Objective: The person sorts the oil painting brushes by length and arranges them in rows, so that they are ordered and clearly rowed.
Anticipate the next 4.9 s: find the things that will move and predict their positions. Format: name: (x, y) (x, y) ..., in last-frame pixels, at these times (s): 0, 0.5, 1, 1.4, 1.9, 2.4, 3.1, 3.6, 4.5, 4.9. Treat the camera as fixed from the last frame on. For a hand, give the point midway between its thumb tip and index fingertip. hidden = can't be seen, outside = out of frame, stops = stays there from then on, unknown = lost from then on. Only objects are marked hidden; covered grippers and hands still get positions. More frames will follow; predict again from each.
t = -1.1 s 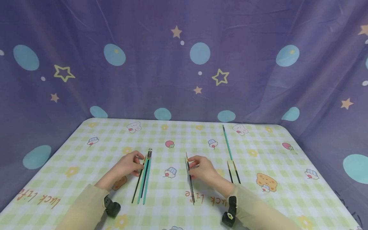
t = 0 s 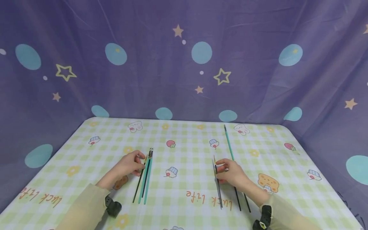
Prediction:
thin black paintbrush: (217, 181) (226, 184) (229, 185) (229, 186) (229, 188) stops
right hand: (211, 169) (219, 172) (221, 173) (221, 175) (220, 172) (199, 164) (163, 165) (146, 169) stops

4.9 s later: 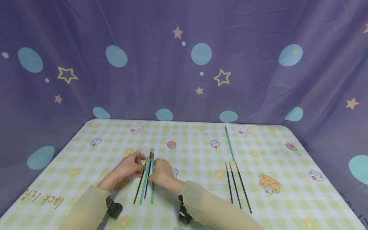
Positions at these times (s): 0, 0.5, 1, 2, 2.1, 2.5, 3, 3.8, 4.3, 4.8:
long teal paintbrush: (152, 177) (153, 176) (157, 172) (193, 148) (197, 145) (210, 140) (219, 138) (225, 140) stops
right hand: (147, 172) (146, 172) (152, 165) (188, 143) (192, 141) (205, 137) (215, 135) (220, 138) stops

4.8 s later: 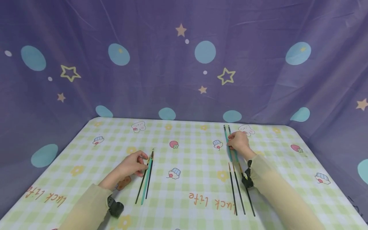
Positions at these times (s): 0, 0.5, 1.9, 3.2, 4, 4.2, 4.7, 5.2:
thin black paintbrush: (149, 176) (149, 176) (149, 176) (152, 176) (156, 173) (157, 172) (163, 174) (176, 175)
right hand: (224, 141) (217, 140) (156, 164) (148, 168) (149, 166) (149, 167) (155, 166) (169, 167)

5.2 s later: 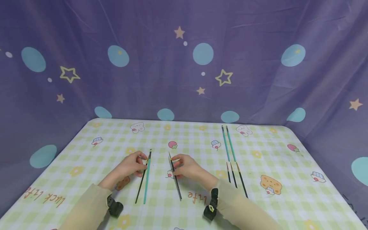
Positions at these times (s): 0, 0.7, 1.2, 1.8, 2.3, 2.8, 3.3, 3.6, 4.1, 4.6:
thin black paintbrush: (175, 175) (192, 177) (206, 174) (220, 181) (224, 185) stops
right hand: (168, 167) (185, 168) (200, 166) (214, 171) (218, 175) (217, 177) (219, 177) (219, 176) (202, 166) (173, 165)

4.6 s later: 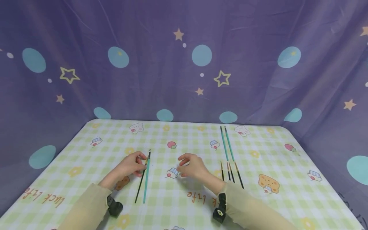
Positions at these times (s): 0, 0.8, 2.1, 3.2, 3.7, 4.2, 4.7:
long teal paintbrush: (147, 176) (147, 176) (150, 176) (181, 155) (196, 146) (207, 142) (214, 140)
right hand: (173, 165) (143, 172) (145, 172) (176, 151) (191, 144) (202, 140) (209, 139)

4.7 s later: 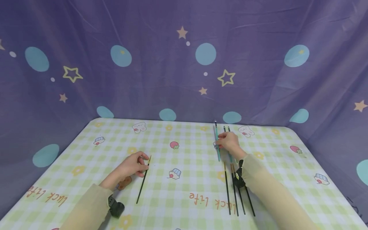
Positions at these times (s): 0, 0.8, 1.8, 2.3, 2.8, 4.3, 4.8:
thin black paintbrush: (144, 180) (144, 180) (144, 180) (144, 179) (146, 179) (172, 184) (195, 186)
left hand: (145, 162) (145, 162) (145, 163) (145, 165) (145, 168) (174, 171) (194, 172)

